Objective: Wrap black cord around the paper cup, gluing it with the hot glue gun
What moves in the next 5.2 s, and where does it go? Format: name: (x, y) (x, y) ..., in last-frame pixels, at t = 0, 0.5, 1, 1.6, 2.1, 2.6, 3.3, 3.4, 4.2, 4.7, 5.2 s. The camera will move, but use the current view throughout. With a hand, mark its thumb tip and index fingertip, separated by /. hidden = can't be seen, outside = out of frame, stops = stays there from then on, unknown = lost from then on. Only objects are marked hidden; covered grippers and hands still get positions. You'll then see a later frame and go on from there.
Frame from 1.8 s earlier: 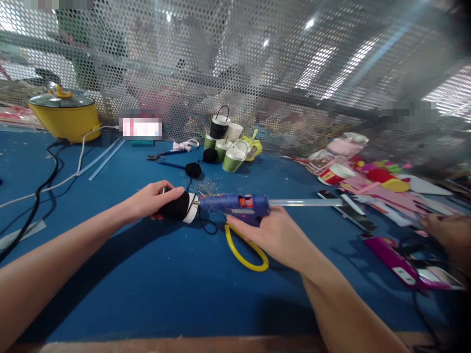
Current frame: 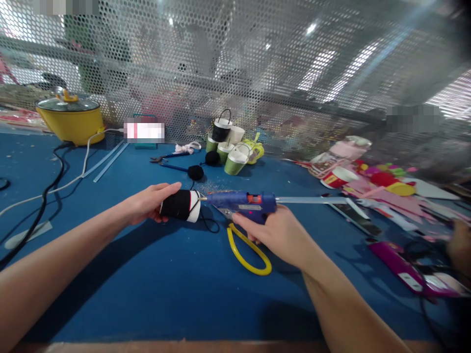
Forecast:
blue hot glue gun: (245, 203) (241, 210) (235, 212) (234, 214) (232, 216) (236, 212) (238, 206) (237, 205) (238, 206) (234, 216) (235, 214)
left hand: (184, 185)/(181, 198) (188, 195)/(181, 197) (188, 193)/(181, 201) (188, 194)/(181, 201) (188, 195)/(181, 201) (187, 197)/(183, 201) (187, 200)/(184, 201) (187, 201)/(185, 201) (188, 200)/(185, 201) (187, 196)/(182, 201) (187, 192)/(177, 203)
right hand: (232, 215)/(246, 231) (232, 219)/(241, 236) (232, 224)/(231, 237) (231, 225)/(231, 235) (231, 226)/(231, 238) (232, 221)/(231, 234) (232, 216)/(240, 233) (230, 216)/(244, 234) (229, 218)/(247, 238) (229, 228)/(228, 236) (230, 224)/(227, 229)

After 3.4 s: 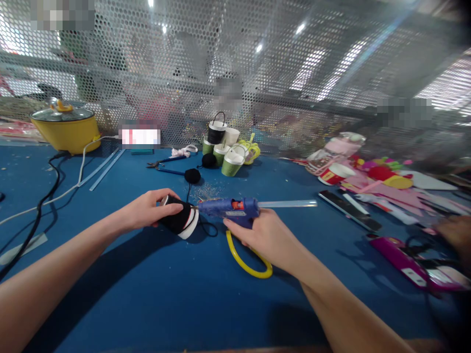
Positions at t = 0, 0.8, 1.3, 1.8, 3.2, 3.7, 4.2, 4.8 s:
paper cup wrapped in black cord: (180, 217) (180, 216) (178, 215) (177, 214) (185, 215) (175, 213) (182, 233) (181, 236)
blue hot glue gun: (232, 208) (233, 209) (229, 219) (230, 216) (237, 196) stops
black cord: (209, 229) (209, 229) (209, 229) (209, 229) (209, 229) (209, 229) (199, 212) (202, 214)
left hand: (183, 206)/(181, 205) (184, 204)/(181, 205) (183, 200)/(179, 205) (183, 196)/(174, 208) (181, 219)/(188, 198) (165, 219)/(176, 194) (179, 225)/(186, 218) (184, 220)/(182, 226)
right hand: (227, 219)/(241, 236) (226, 221)/(245, 241) (226, 231)/(226, 239) (227, 227)/(225, 232) (214, 181)/(211, 205) (213, 189)/(202, 225) (201, 208)/(191, 206) (199, 208)/(199, 211)

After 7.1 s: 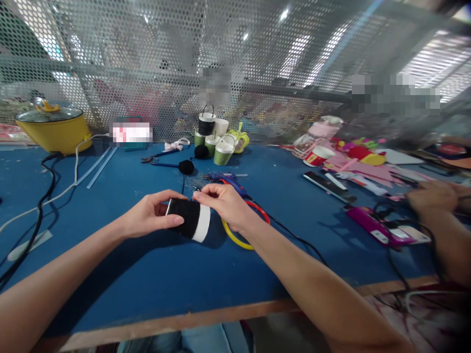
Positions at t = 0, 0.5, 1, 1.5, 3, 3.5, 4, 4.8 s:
paper cup wrapped in black cord: (188, 219) (189, 219) (180, 198) (185, 198) (188, 221) (189, 222) (190, 224) (188, 217)
black cord: (196, 195) (196, 196) (202, 196) (185, 178) (199, 211) (200, 207) (188, 191) (184, 185)
left hand: (183, 220)/(186, 204) (183, 220)/(187, 203) (179, 196)/(178, 187) (183, 209)/(180, 186) (187, 234)/(190, 192) (186, 234)/(191, 188) (189, 231)/(180, 178) (187, 226)/(190, 202)
right hand: (192, 194)/(200, 202) (192, 194)/(201, 203) (198, 187)/(196, 198) (190, 202)/(187, 198) (201, 183)/(189, 204) (193, 203)/(199, 206) (183, 185)/(182, 181) (227, 178)/(228, 176)

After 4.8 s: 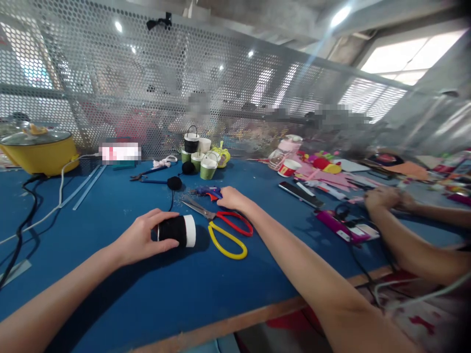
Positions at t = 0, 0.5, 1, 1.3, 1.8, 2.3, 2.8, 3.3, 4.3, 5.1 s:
paper cup wrapped in black cord: (177, 231) (169, 223) stops
blue hot glue gun: (212, 192) (215, 187) (216, 216) (216, 223) (217, 228) (217, 224) (218, 221) (216, 230) (219, 223) (219, 228)
left hand: (176, 240)/(178, 216) (168, 229)/(171, 207) (166, 225)/(168, 210) (166, 225)/(168, 210) (167, 226)/(168, 210) (167, 228)/(171, 209) (167, 232)/(173, 209) (167, 227)/(169, 209) (168, 233)/(173, 210) (168, 226)/(169, 210)
right hand: (212, 191)/(213, 189) (213, 200)/(216, 202) (211, 223)/(212, 227) (213, 231)/(208, 230) (212, 231)/(212, 231) (214, 225)/(212, 229) (214, 221)/(211, 225) (215, 230)/(213, 234) (227, 221)/(210, 230) (216, 229)/(215, 230)

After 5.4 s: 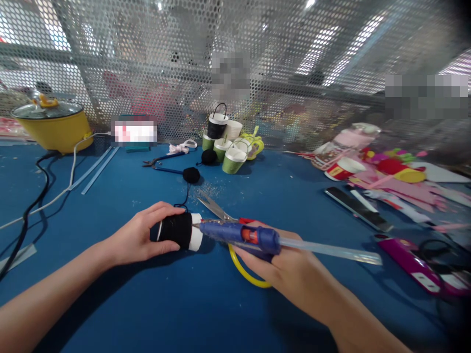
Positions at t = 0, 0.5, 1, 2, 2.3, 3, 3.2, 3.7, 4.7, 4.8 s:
paper cup wrapped in black cord: (180, 230) (182, 234) (180, 230) (182, 230) (184, 232) (182, 223) (182, 224) (187, 235) (192, 253) (192, 254)
blue hot glue gun: (244, 235) (240, 228) (243, 239) (246, 232) (243, 227) (252, 182) (240, 186) (250, 200) stops
black cord: (185, 198) (185, 198) (185, 198) (185, 198) (185, 198) (185, 198) (185, 198) (188, 206) (217, 211) (217, 211)
left hand: (177, 243)/(186, 213) (175, 247)/(187, 216) (178, 237)/(183, 210) (179, 243)/(185, 210) (178, 244)/(187, 212) (178, 235)/(184, 204) (178, 237)/(185, 204) (181, 247)/(185, 198) (188, 265)/(193, 231) (188, 266)/(193, 230)
right hand: (246, 239)/(234, 242) (237, 234)/(230, 235) (244, 242)/(233, 246) (244, 234)/(235, 242) (240, 233)/(232, 235) (247, 188)/(248, 200) (241, 188)/(247, 201) (182, 210)/(189, 216) (215, 195)/(218, 190) (215, 194)/(217, 191)

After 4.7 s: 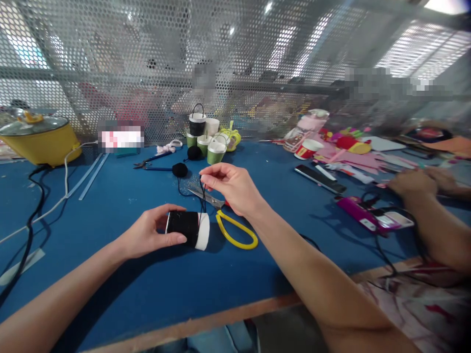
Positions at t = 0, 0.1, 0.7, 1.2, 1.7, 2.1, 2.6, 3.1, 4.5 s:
paper cup wrapped in black cord: (188, 229) (188, 231) (190, 231) (191, 228) (189, 222) (187, 220) (183, 209) (181, 217) (181, 217)
black cord: (202, 189) (202, 190) (200, 196) (199, 200) (191, 196) (189, 196) (179, 186) stops
left hand: (186, 238)/(187, 214) (186, 239)/(187, 213) (187, 245)/(190, 211) (186, 246)/(190, 209) (185, 241)/(187, 204) (184, 236)/(184, 202) (182, 227)/(179, 194) (183, 229)/(182, 192) (182, 229)/(181, 203)
right hand: (200, 178)/(202, 175) (200, 178)/(202, 175) (195, 186)/(198, 185) (193, 195)/(194, 193) (190, 197)/(191, 195) (190, 195)/(188, 194) (193, 202)/(198, 208) (201, 200)/(198, 203) (224, 182)/(226, 182)

